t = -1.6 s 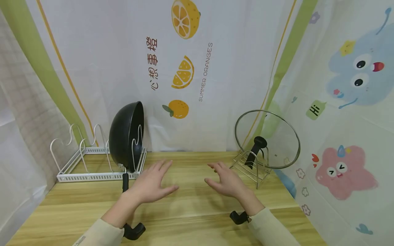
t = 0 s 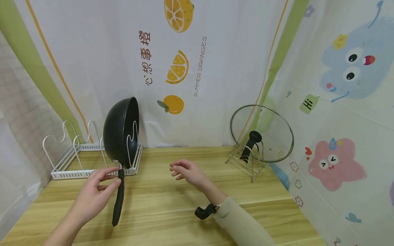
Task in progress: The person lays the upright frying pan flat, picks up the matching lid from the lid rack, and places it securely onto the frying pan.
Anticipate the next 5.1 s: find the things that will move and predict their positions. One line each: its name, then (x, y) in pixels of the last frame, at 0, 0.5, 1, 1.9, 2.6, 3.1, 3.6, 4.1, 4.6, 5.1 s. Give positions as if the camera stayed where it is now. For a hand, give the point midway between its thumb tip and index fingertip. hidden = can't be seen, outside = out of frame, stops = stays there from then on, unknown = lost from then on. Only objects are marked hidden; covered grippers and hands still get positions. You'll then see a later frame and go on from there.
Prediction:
left hand: (116, 174) (115, 185) (129, 198) (129, 200) (128, 200) (126, 200) (124, 202) stops
right hand: (168, 167) (153, 168) (141, 171) (113, 176) (108, 171) (109, 172) (111, 172) stops

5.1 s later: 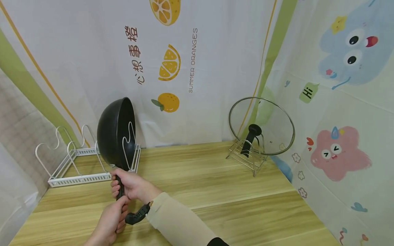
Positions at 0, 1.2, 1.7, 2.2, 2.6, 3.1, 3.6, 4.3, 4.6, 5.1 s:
black frying pan: (116, 136) (117, 135) (116, 134) (115, 133) (113, 129) (108, 122) (105, 118) (104, 112) (103, 110) (102, 108)
left hand: (122, 206) (121, 206) (121, 206) (121, 206) (120, 204) (119, 202) (117, 202) (115, 202) stops
right hand: (109, 177) (108, 176) (107, 176) (107, 176) (105, 174) (102, 172) (101, 171) (100, 169) (99, 168) (98, 166)

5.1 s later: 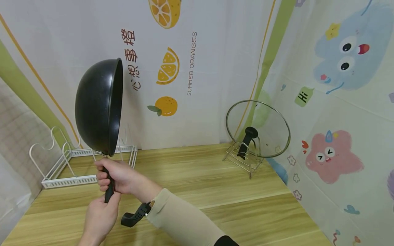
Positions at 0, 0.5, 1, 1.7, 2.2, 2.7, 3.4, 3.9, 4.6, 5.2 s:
black frying pan: (100, 109) (102, 108) (102, 107) (109, 107) (114, 108) (119, 110) (126, 112) (132, 115) (138, 117) (144, 119)
left hand: (110, 203) (111, 201) (112, 201) (115, 201) (117, 201) (120, 202) (122, 203) (123, 204) (125, 204) (125, 207)
right hand: (94, 168) (95, 167) (95, 166) (101, 166) (105, 167) (108, 167) (111, 167) (114, 166) (117, 166) (121, 165)

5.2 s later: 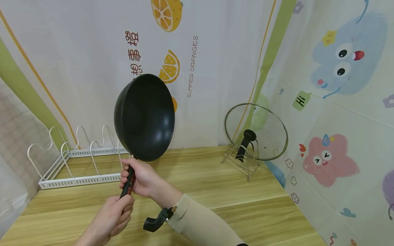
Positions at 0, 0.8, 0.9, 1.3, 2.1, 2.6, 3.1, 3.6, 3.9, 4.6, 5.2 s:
black frying pan: (144, 120) (150, 123) (151, 124) (154, 125) (161, 128) (163, 130) (167, 131) (168, 135) (170, 136) (172, 138) (175, 141)
left hand: (124, 208) (125, 207) (125, 207) (126, 206) (127, 205) (127, 205) (126, 203) (127, 200) (128, 199) (132, 201) (136, 200)
right hand: (121, 165) (124, 165) (124, 165) (127, 165) (134, 164) (137, 164) (137, 164) (140, 164) (141, 165) (144, 167) (148, 168)

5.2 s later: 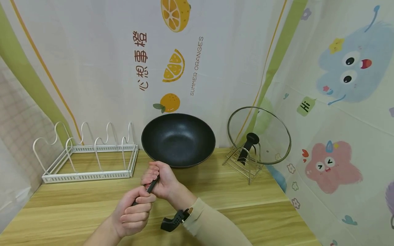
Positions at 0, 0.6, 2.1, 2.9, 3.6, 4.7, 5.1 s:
black frying pan: (179, 141) (179, 144) (181, 149) (181, 153) stops
right hand: (151, 167) (152, 168) (154, 172) (155, 175) stops

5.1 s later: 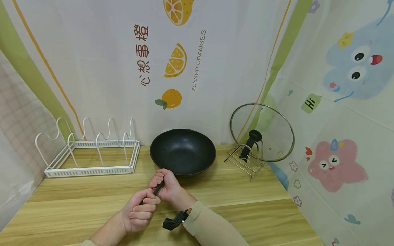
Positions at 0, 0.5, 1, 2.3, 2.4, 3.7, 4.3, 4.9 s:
left hand: (145, 200) (145, 201) (145, 200) (145, 201) (145, 202) (139, 191) (142, 185) (153, 187)
right hand: (157, 174) (156, 175) (156, 174) (155, 174) (155, 174) (160, 184) (189, 182) (218, 154)

